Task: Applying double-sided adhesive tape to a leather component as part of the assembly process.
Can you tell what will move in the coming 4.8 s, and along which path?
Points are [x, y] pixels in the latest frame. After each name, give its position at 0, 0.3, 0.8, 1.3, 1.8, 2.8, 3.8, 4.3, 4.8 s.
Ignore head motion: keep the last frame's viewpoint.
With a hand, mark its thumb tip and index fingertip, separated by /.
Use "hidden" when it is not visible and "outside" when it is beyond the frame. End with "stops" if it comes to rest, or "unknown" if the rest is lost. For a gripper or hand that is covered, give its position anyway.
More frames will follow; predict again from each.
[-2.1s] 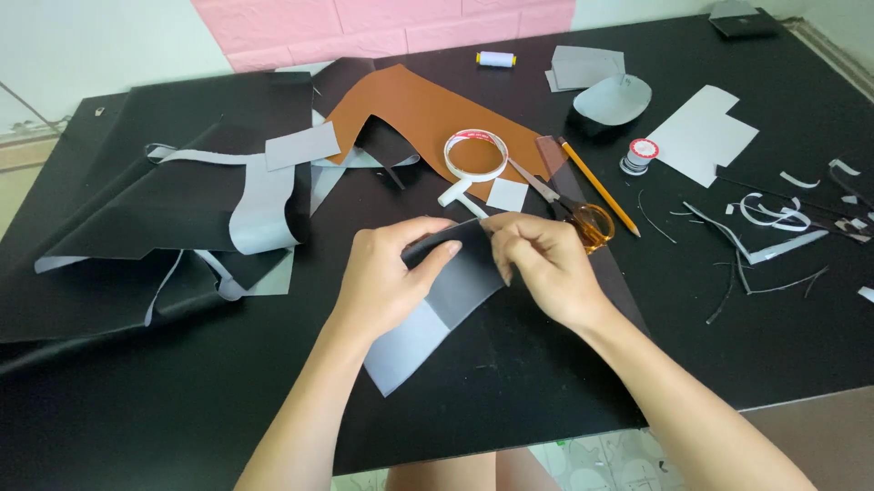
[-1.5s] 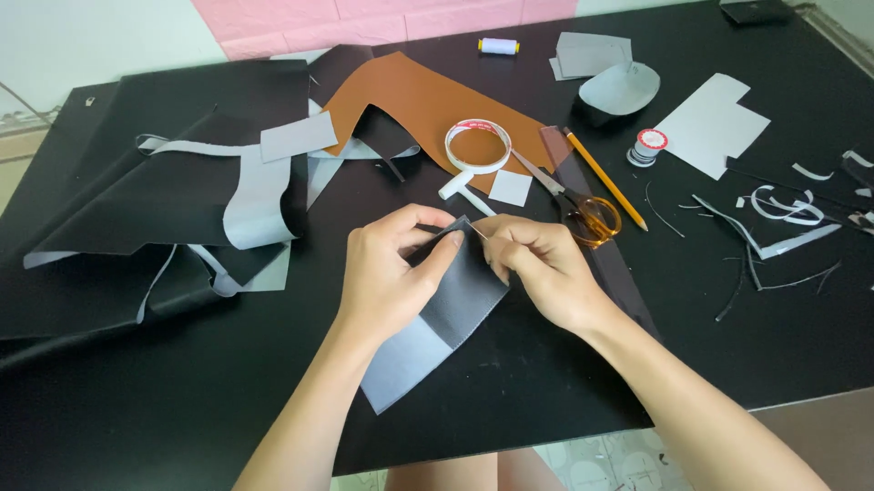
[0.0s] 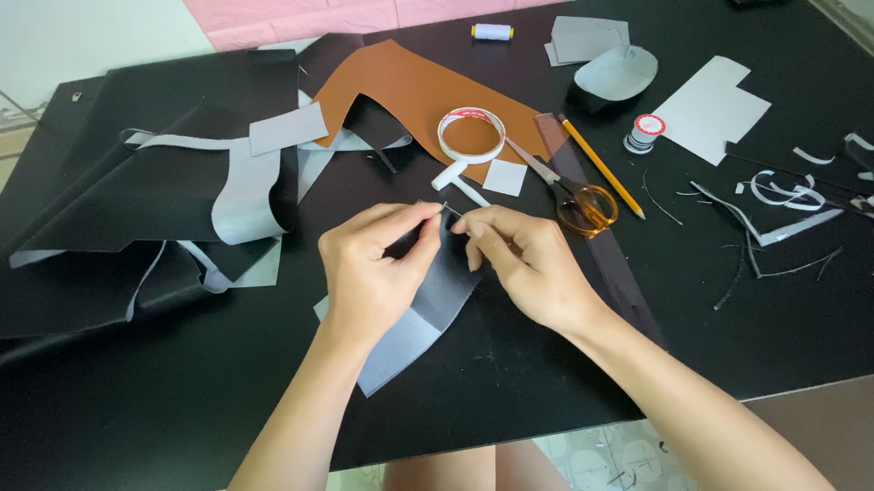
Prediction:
left hand: [433, 211]/[439, 208] [432, 214]/[444, 215] [442, 226]/[453, 231] [441, 215]/[448, 217] [432, 212]/[439, 198] [443, 218]/[448, 216] [413, 208]/[426, 212] [444, 223]/[436, 202] [446, 224]/[436, 205]
right hand: [481, 222]/[453, 228] [477, 229]/[447, 237] [483, 228]/[455, 244] [480, 223]/[451, 241] [476, 224]/[454, 256] [478, 226]/[456, 258] [475, 225]/[462, 273] [478, 231]/[451, 252] [474, 231]/[453, 260]

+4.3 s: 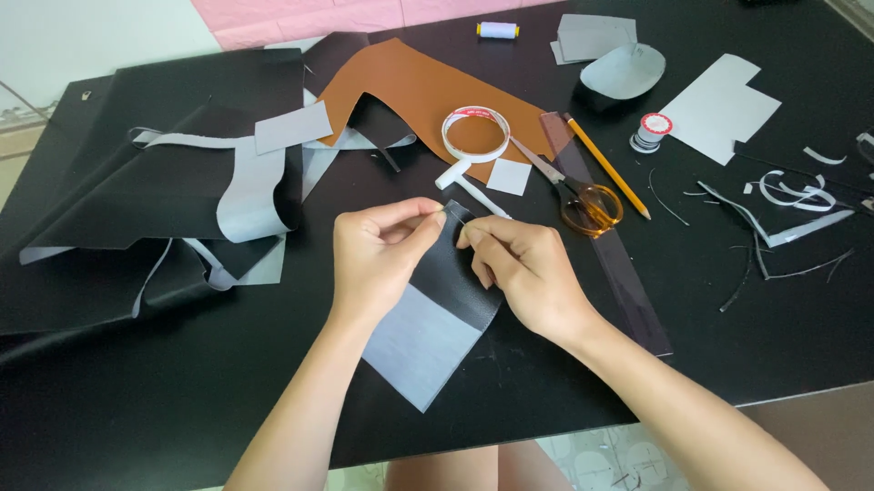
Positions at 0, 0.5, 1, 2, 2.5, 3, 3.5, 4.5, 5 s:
black and grey leather piece: [433, 300] [432, 302] [434, 300] [431, 303] [427, 311] [446, 314] [418, 291] [430, 305] [431, 310]
left hand: [447, 221]/[440, 200] [449, 222]/[440, 203] [448, 224]/[444, 206] [451, 222]/[444, 207] [448, 225]/[455, 226] [459, 226]/[460, 226] [421, 212]/[425, 201] [445, 222]/[443, 208] [447, 225]/[451, 223]
right hand: [481, 229]/[454, 250] [477, 229]/[457, 258] [485, 229]/[462, 259] [484, 230]/[460, 256] [481, 228]/[465, 271] [485, 229]/[461, 254] [483, 225]/[465, 266] [479, 235]/[460, 267] [481, 235]/[458, 260]

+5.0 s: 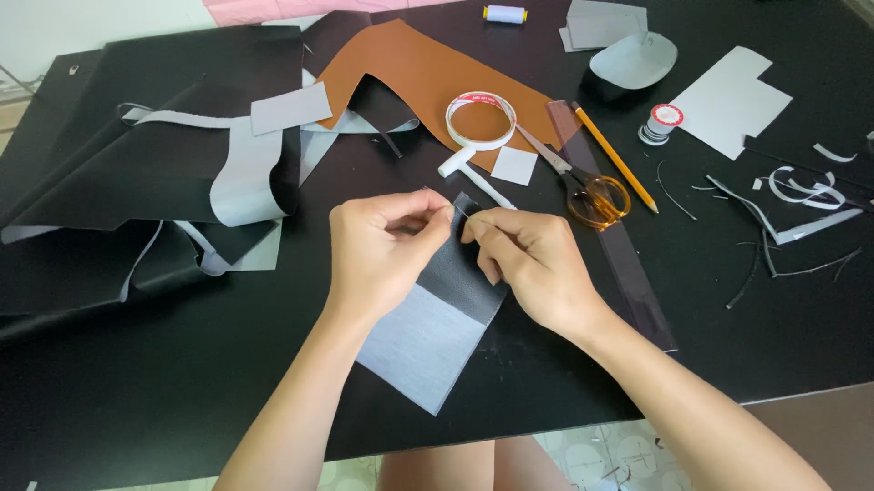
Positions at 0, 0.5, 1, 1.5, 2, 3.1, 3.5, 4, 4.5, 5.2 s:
black and grey leather piece: [433, 300] [450, 313] [433, 290] [433, 284] [435, 290] [438, 299] [453, 314] [430, 280] [439, 297] [441, 289]
sewing needle with thread: [464, 214] [468, 214] [465, 210] [467, 209] [469, 210] [463, 214] [469, 216] [465, 212] [480, 206] [489, 216]
left hand: [452, 212]/[456, 210] [458, 219]/[463, 235] [433, 204]/[443, 208] [454, 209]/[446, 191] [455, 210]/[449, 190] [456, 216]/[456, 212] [466, 223]/[471, 229] [420, 199]/[393, 184] [453, 218]/[438, 180] [463, 221]/[462, 203]
right hand: [486, 223]/[462, 249] [484, 226]/[463, 254] [489, 220]/[465, 250] [489, 220]/[468, 250] [489, 221]/[463, 243] [486, 221]/[473, 266] [487, 224]/[476, 267] [489, 223]/[477, 269] [501, 211]/[481, 241] [508, 217]/[501, 257]

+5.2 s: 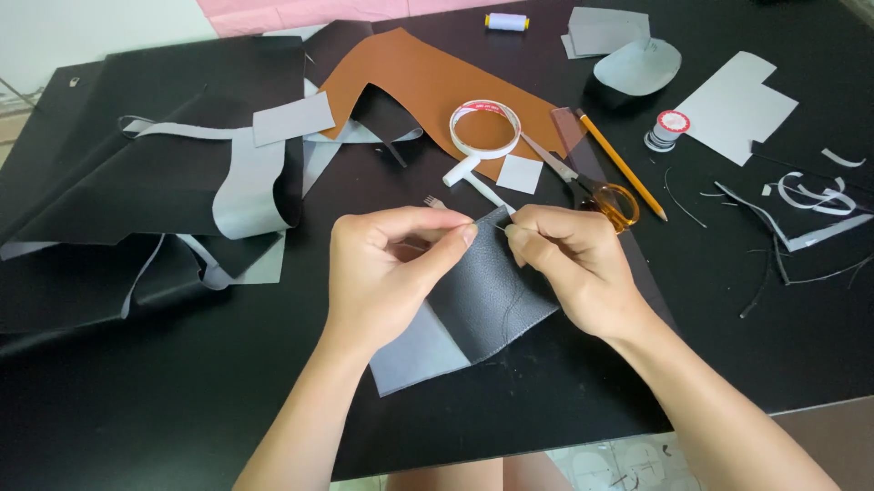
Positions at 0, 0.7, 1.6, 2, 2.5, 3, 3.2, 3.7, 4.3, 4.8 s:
black and grey leather piece: [451, 303] [450, 303] [452, 304] [452, 303] [439, 311] [444, 318] [445, 315] [423, 294] [444, 303] [444, 303]
sewing needle with thread: [498, 228] [497, 228] [492, 222] [489, 222] [478, 223] [482, 227] [484, 220] [474, 222] stops
left hand: [472, 234]/[471, 215] [473, 233]/[470, 219] [471, 230]/[469, 215] [472, 232]/[468, 213] [461, 226]/[468, 226] [470, 232]/[482, 241] [470, 226]/[484, 234] [431, 210]/[445, 211] [458, 222]/[460, 207] [461, 224]/[465, 208]
right hand: [519, 229]/[512, 269] [515, 228]/[512, 271] [511, 223]/[507, 267] [503, 222]/[501, 266] [497, 230]/[492, 254] [498, 233]/[481, 267] [497, 226]/[478, 263] [489, 230]/[471, 263] [493, 234]/[468, 250] [494, 232]/[471, 249]

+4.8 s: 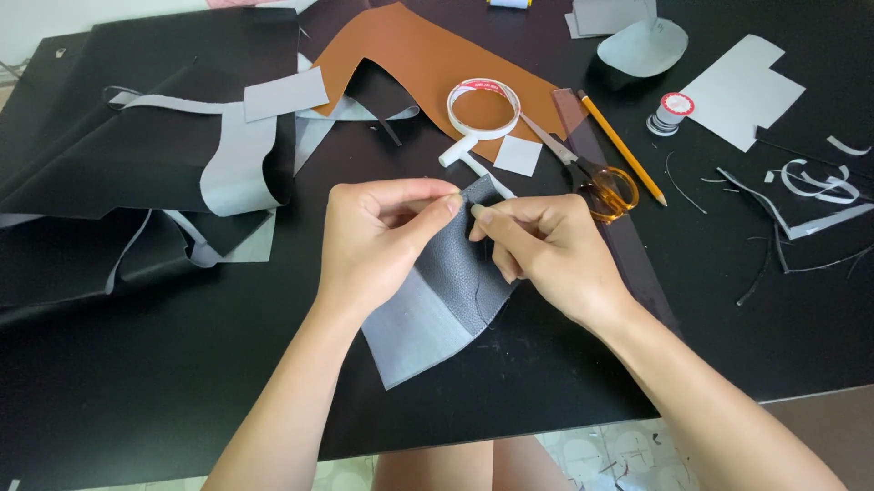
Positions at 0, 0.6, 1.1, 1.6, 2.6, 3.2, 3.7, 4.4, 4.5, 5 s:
left hand: [455, 203]/[460, 187] [460, 210]/[461, 187] [471, 215]/[480, 215] [431, 182]/[433, 178] [457, 197]/[465, 202] [467, 204]/[462, 186] [471, 207]/[465, 190] [462, 201]/[462, 190] [463, 204]/[463, 193] [467, 217]/[477, 227]
right hand: [489, 212]/[465, 230] [494, 211]/[466, 236] [495, 204]/[471, 237] [492, 200]/[468, 236] [492, 204]/[466, 241] [497, 204]/[470, 243] stops

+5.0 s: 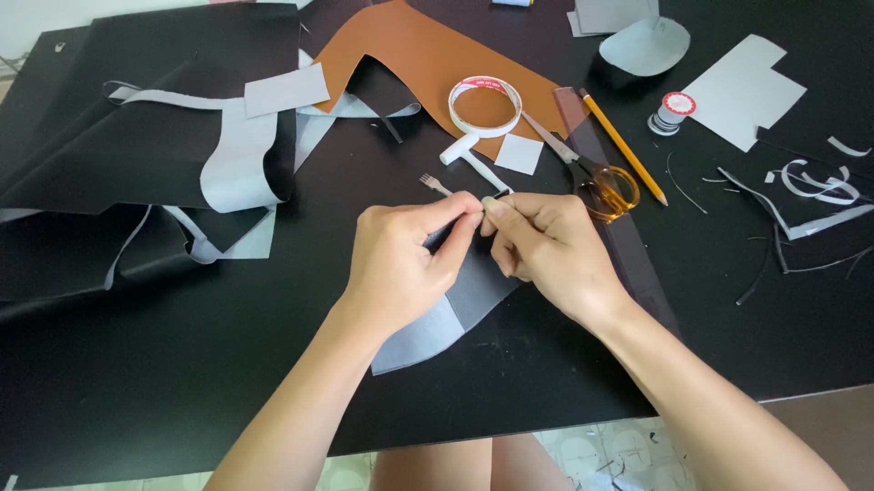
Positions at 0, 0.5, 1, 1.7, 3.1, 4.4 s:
black and grey leather piece: [442, 289] [410, 262] [429, 271] [433, 274] [434, 277] [441, 288]
left hand: [468, 214]/[478, 225] [422, 173]/[430, 177] [451, 197]/[456, 186] [459, 202]/[463, 193] [461, 203]/[465, 193] [460, 209]/[471, 223]

